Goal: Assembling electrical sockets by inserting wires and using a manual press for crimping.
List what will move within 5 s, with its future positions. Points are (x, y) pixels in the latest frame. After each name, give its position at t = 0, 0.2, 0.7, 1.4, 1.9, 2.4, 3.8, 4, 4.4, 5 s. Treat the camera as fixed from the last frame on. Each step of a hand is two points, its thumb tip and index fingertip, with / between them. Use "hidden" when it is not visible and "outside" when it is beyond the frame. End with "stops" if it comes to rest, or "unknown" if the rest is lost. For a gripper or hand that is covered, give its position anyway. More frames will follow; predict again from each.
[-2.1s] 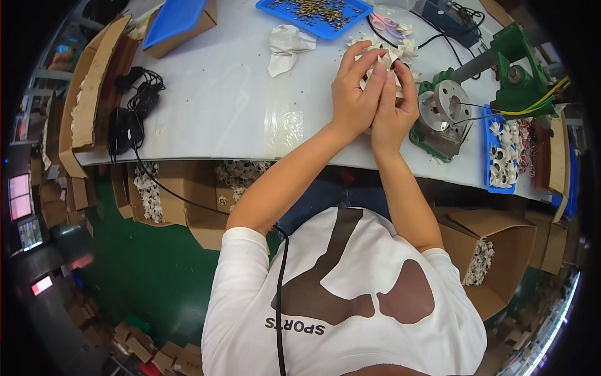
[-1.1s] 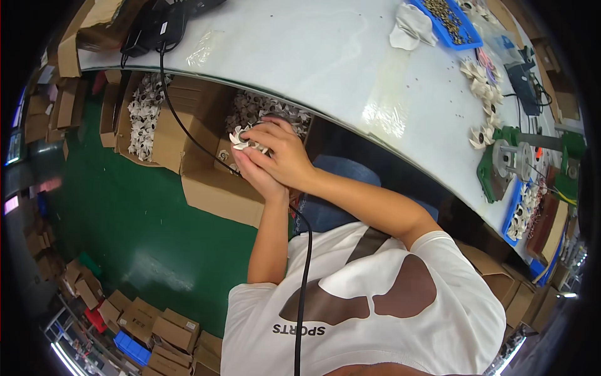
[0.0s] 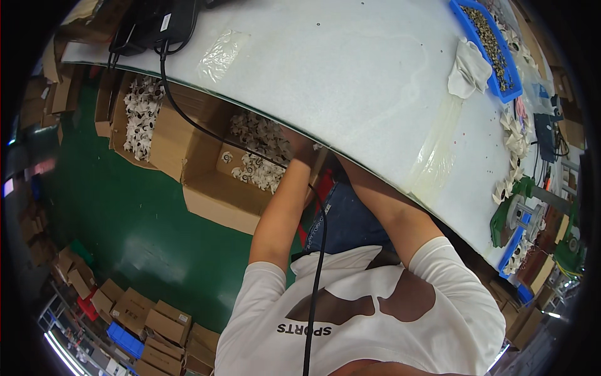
white plastic fan impeller: hidden hidden hidden hidden hidden (514, 113) (564, 217) (564, 224) (564, 232) (514, 150)
left hand: (301, 120)/(293, 112) (291, 121)/(280, 114) (293, 136)/(290, 126) (482, 185)/(486, 181) (517, 131)/(516, 113) (516, 124)/(517, 104) (575, 205)/(567, 216) (576, 211)/(568, 218) (575, 218)/(568, 229) (522, 163)/(521, 153)
right hand: (360, 135)/(362, 116) (361, 126)/(350, 109) (328, 166)/(325, 151) (469, 229)/(486, 226) (474, 198)/(500, 193) (478, 208)/(494, 208) (477, 213)/(485, 215) unknown

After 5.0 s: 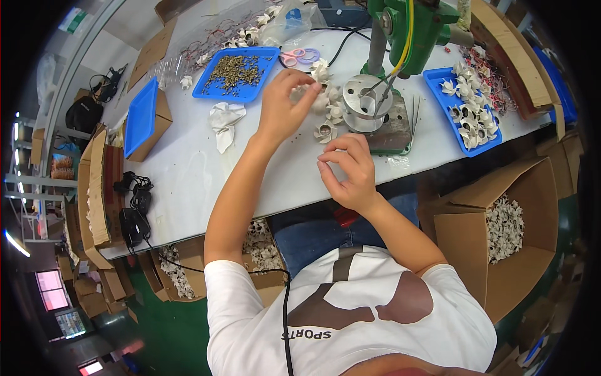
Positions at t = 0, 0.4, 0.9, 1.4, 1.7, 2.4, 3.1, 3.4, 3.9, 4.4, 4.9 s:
bunch of white plastic fan impellers: (327, 103) (327, 104) (318, 115) (314, 118) (314, 125) (312, 139) (306, 141) (306, 137) (307, 140) (312, 132) (303, 149)
left hand: (317, 86)/(316, 79) (330, 79)/(321, 67) (314, 96)/(305, 79) (317, 94)/(315, 80) (332, 105)/(335, 94) (318, 135)/(322, 113) (314, 124)/(325, 102) (311, 122)/(313, 103) (297, 128)/(301, 118) (291, 122)/(301, 110) (276, 118)/(284, 104)
right hand: (324, 165)/(323, 160) (325, 164)/(323, 160) (318, 162)/(318, 149) (307, 160)/(313, 125) (306, 162)/(315, 127) (297, 171)/(310, 125) (291, 168)/(304, 116) (289, 161)/(299, 115) (295, 153)/(300, 114) (299, 123)/(299, 109) (283, 114)/(280, 107)

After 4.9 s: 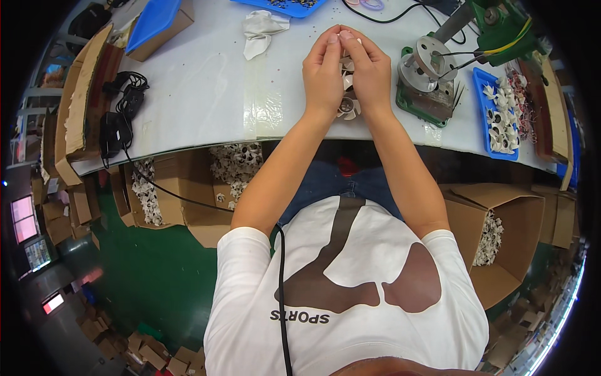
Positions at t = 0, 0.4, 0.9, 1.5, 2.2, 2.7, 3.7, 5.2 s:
bunch of white plastic fan impellers: (347, 80) (230, 126) (241, 189) hidden hidden hidden hidden hidden
white plastic fan impeller: hidden (351, 39) (351, 39) (351, 39) (351, 39) (351, 39) (351, 39) (270, 145)
left hand: (333, 39)/(341, 30) (210, 142)/(223, 102) (225, 188)/(228, 175) (239, 154)/(241, 145) (251, 144)/(251, 142) (271, 158)/(265, 152) (397, 91)/(392, 76) (246, 143)/(274, 124)
right hand: (342, 38)/(336, 32) (217, 140)/(207, 118) (221, 187)/(228, 185) (231, 149)/(236, 147) (253, 138)/(250, 133) (298, 163)/(290, 156) (416, 125)/(410, 127) (399, 118)/(395, 125)

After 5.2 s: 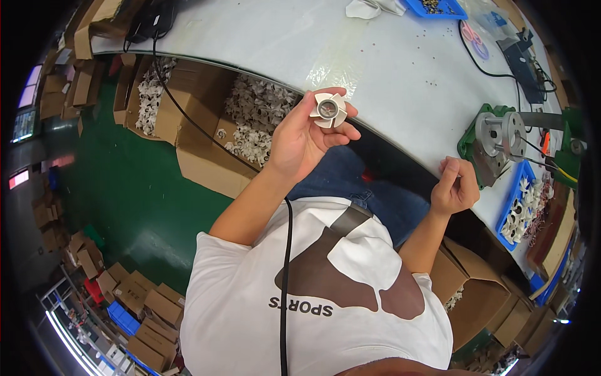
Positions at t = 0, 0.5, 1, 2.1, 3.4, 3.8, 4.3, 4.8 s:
white plastic fan impeller: (328, 110) (281, 119) hidden hidden hidden hidden hidden hidden
left hand: (302, 93)/(343, 92) (265, 112)/(281, 109) (286, 112)/(296, 112) (421, 137)/(415, 132) (376, 95)/(360, 92) (379, 94)/(363, 93) (377, 99)/(363, 96) (391, 110)/(378, 109)
right hand: (453, 160)/(446, 164) (450, 157)/(445, 161) (449, 154)/(444, 159) (436, 142)/(438, 157) (431, 291)/(423, 310) (431, 285)/(425, 300) (426, 285)/(427, 296) (432, 289)/(440, 295)

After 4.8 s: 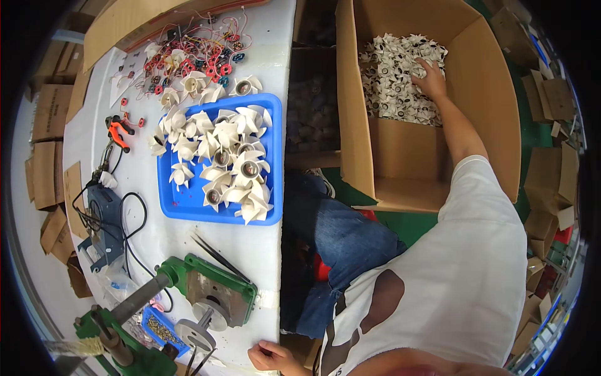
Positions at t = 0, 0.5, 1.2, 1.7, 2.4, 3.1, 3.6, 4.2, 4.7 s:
handful of white plastic fan impellers: (421, 70) (423, 27) (174, 121) (173, 137) hidden hidden hidden hidden hidden
left hand: (258, 343)/(263, 346) (260, 335)/(265, 340) (267, 328)/(265, 333) (266, 329)/(265, 334) (261, 338)/(265, 343) unknown
right hand: (414, 77)/(416, 59) (416, 39)/(414, 13) (182, 138)/(147, 115) (172, 157)/(176, 136) (398, 74)/(408, 54) (361, 91)/(350, 69) (364, 96)/(351, 75) (365, 94)/(355, 73) (365, 95)/(358, 77)

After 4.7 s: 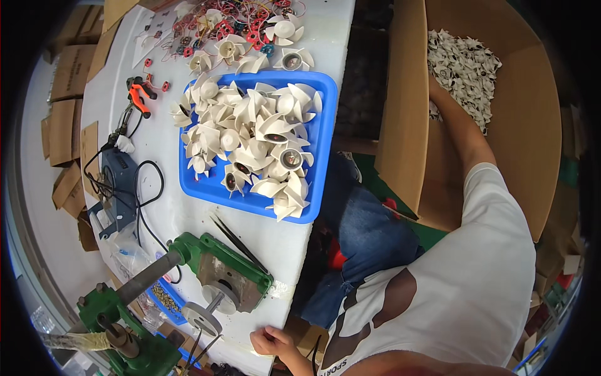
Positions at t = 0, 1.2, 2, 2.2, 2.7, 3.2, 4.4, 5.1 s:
handful of white plastic fan impellers: hidden (361, 8) (196, 159) hidden hidden hidden hidden hidden
left hand: (265, 330)/(268, 333) (270, 314)/(270, 321) (280, 312)/(274, 318) (278, 315)/(275, 321) (272, 321)/(272, 328) stops
right hand: (408, 87)/(402, 67) (366, 52)/(342, 24) (206, 169)/(195, 158) (341, 40)/(329, 9) (430, 116)/(431, 85) (425, 103)/(430, 78) (421, 94)/(425, 80) (422, 98)/(423, 87)

